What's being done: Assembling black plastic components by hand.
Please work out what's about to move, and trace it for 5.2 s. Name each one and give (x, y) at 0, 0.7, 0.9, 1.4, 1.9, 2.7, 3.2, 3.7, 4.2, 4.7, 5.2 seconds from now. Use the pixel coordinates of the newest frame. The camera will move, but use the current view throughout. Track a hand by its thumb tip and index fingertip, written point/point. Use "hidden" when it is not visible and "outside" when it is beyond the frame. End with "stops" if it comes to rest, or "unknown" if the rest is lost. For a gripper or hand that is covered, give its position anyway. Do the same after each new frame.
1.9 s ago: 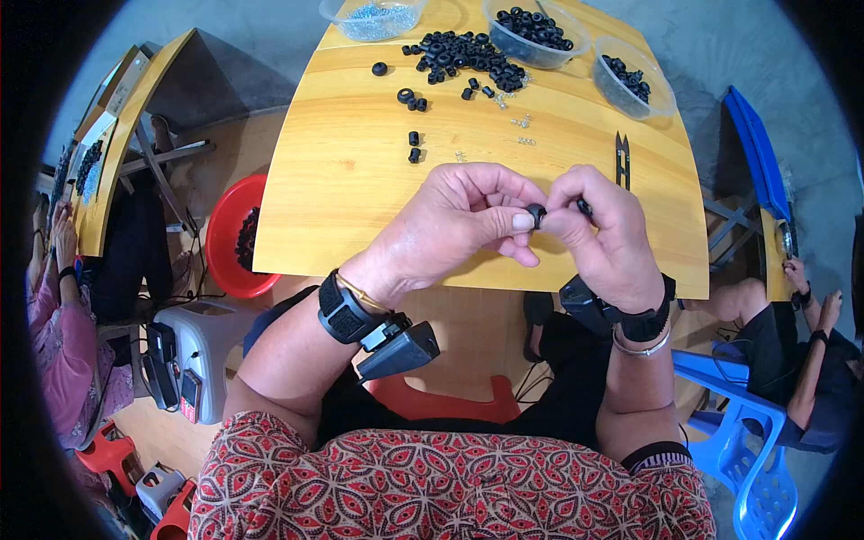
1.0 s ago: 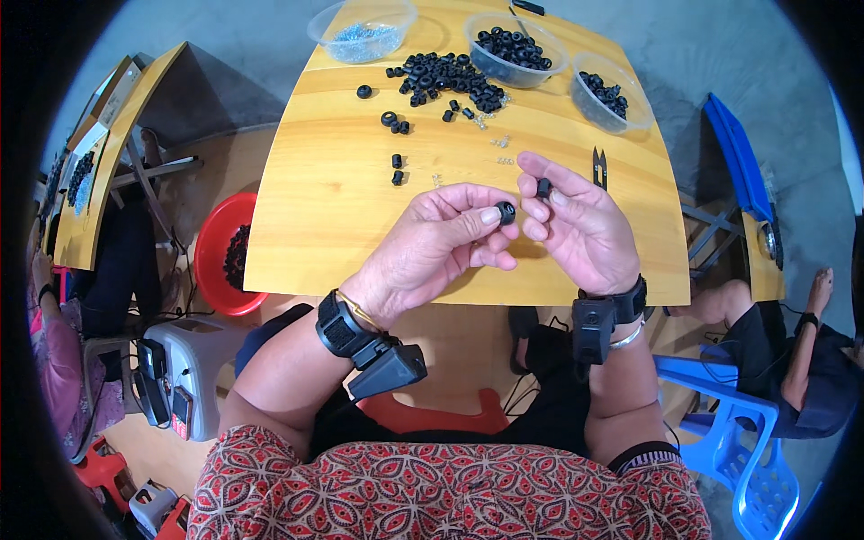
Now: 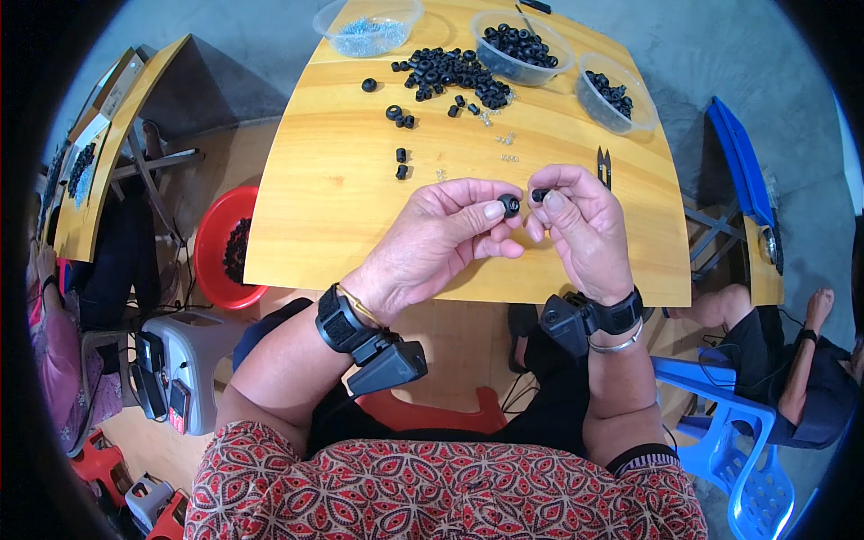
black round tire-shaped ring: (509, 205) (509, 205) (509, 205) (510, 207) (507, 206) (512, 214) (514, 223) (516, 232) (510, 227) (512, 218) (516, 223)
small black cylindrical insert: (540, 196) (537, 192) (537, 199) (529, 205) (522, 207) (526, 216) (527, 229) (526, 238) (519, 230) (521, 225) (519, 221)
left hand: (495, 199)/(518, 191) (494, 201)/(517, 194) (495, 201)/(517, 197) (498, 204)/(514, 199) (499, 202)/(511, 201) (501, 210)/(516, 202) (502, 219)/(513, 209) (506, 226)/(514, 220) (502, 221)/(511, 217) (501, 214)/(504, 209) (505, 216)/(509, 216)
right hand: (546, 193)/(532, 179) (541, 195)/(536, 181) (542, 205)/(542, 187) (535, 208)/(536, 196) (531, 210)/(532, 200) (526, 224)/(533, 207) (527, 235)/(541, 227) (523, 242)/(534, 235) (516, 236)/(530, 231) stops

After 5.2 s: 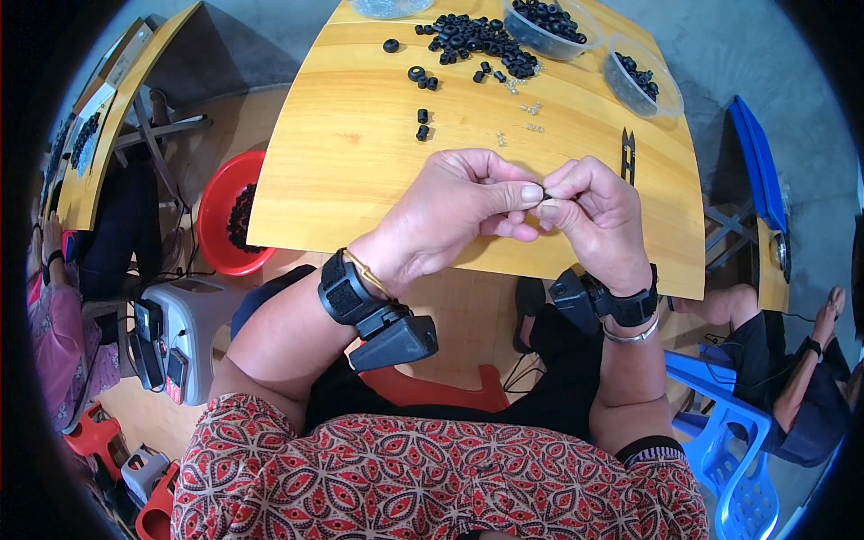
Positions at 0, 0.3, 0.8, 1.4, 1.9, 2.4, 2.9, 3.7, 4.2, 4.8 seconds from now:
black round tire-shaped ring: (541, 193) (531, 188) (530, 182) (530, 177) (530, 174) (529, 174) (528, 168) (528, 176) stops
left hand: (531, 185)/(534, 185) (520, 175)/(524, 182) (518, 173)/(520, 177) (521, 173)/(525, 171) (526, 179)/(531, 169) (529, 193)/(533, 166) (527, 186)/(532, 157) (516, 169)/(523, 165) (514, 171)/(522, 170) (523, 181)/(529, 174)
right hand: (539, 201)/(555, 199) (540, 190)/(551, 191) (551, 182)/(554, 189) (552, 177)/(551, 191) (553, 179)/(556, 191) (555, 183)/(554, 192) (541, 183)/(535, 191) (542, 188)/(538, 189) stops

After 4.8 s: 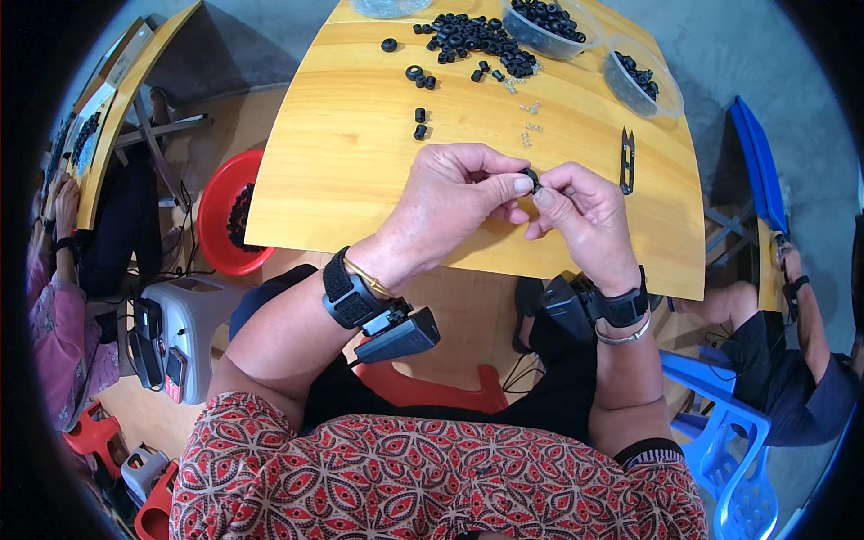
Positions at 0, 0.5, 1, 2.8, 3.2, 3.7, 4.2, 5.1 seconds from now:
black round tire-shaped ring: (529, 180) (528, 172) (547, 183) (543, 181) (551, 183) (547, 185) (559, 209) (585, 202)
small black cylindrical insert: (536, 188) (534, 183) hidden hidden hidden hidden (564, 223) (588, 215)
left hand: (521, 179)/(527, 173) (514, 169)/(522, 149) (535, 182)/(499, 126) (534, 181)/(498, 117) (536, 175)/(506, 108) (533, 181)/(501, 112) (585, 305)/(564, 126) (556, 172)/(549, 130)
right hand: (538, 191)/(535, 192) (559, 175)/(540, 162) (562, 198)/(512, 156) (547, 194)/(514, 161) (575, 196)/(517, 166) (562, 201)/(515, 172) (546, 234)/(538, 187) (556, 214)/(562, 176)

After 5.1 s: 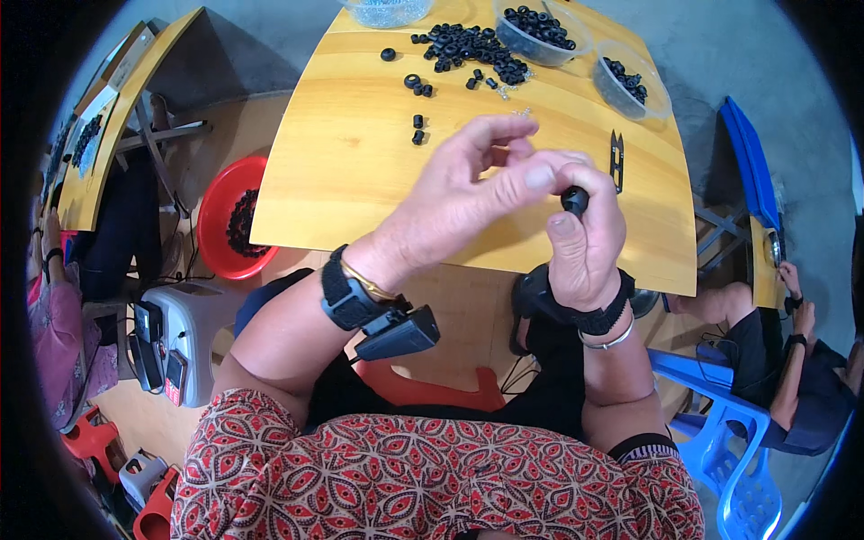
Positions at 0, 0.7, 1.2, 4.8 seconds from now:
black round tire-shaped ring: (574, 200) (556, 197) (558, 194) (546, 212)
left hand: (545, 172)/(540, 134) (547, 188)/(554, 219) (556, 188)/(550, 218) (600, 256)/(581, 144)
right hand: (547, 211)/(552, 176) (546, 225)/(525, 170) (558, 217)/(537, 168) (524, 237)/(527, 186)

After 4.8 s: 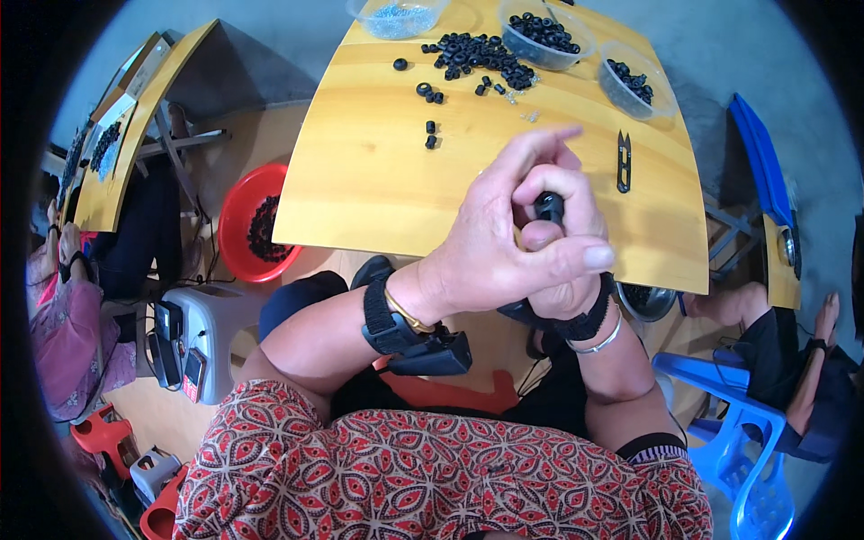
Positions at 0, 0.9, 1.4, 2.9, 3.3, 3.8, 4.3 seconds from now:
black round tire-shaped ring: (548, 205) (573, 194) (553, 179) (566, 226) (598, 190) (577, 191) (567, 183)
left hand: (600, 243)/(580, 141) (556, 182)/(571, 203) (555, 178)/(555, 212) (610, 255)/(599, 196) (583, 198)/(552, 103) (575, 181)/(576, 217) (556, 167)/(572, 188)
right hand: (527, 227)/(531, 182) (561, 217)/(538, 166) (560, 208)/(527, 157) (533, 244)/(529, 195) (582, 218)/(577, 168) (569, 228)/(551, 166) (553, 191)/(570, 158)

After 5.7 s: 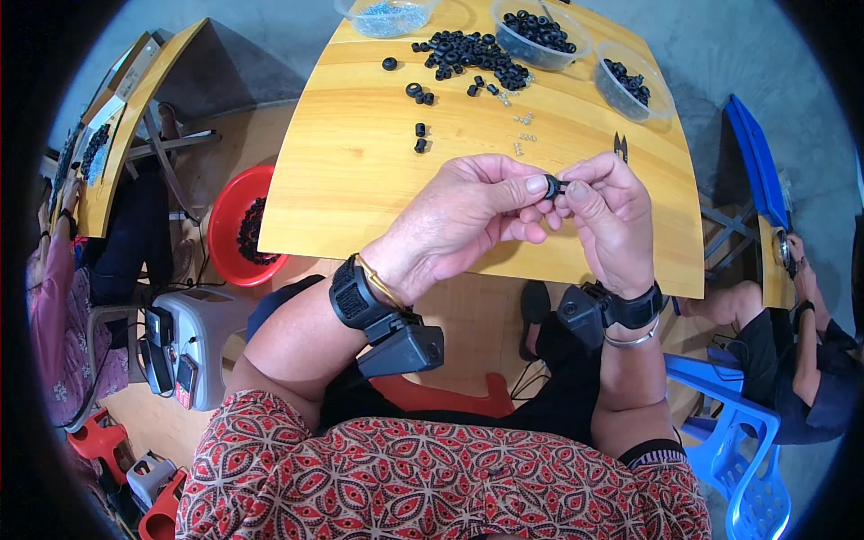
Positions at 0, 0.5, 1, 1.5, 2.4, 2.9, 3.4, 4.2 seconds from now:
black round tire-shaped ring: (549, 186) (547, 189) (548, 187) (545, 184) (532, 170) (557, 195) (560, 201) (581, 203)
small black cylindrical insert: (562, 186) (558, 191) (557, 194) (553, 193) (536, 183) (558, 212) (559, 217) (584, 219)
left hand: (535, 173)/(551, 184) (533, 175)/(545, 181) (533, 174)/(540, 176) (537, 179)/(545, 174) (521, 166)/(533, 157) (544, 188)/(529, 132) (545, 196)/(529, 137) (547, 281)/(541, 118)
right hand: (569, 182)/(571, 178) (560, 195)/(569, 187) (562, 194)/(564, 187) (553, 195)/(561, 188) (565, 191)/(561, 170) (556, 233)/(540, 143) (553, 238)/(526, 165) (559, 231)/(561, 193)

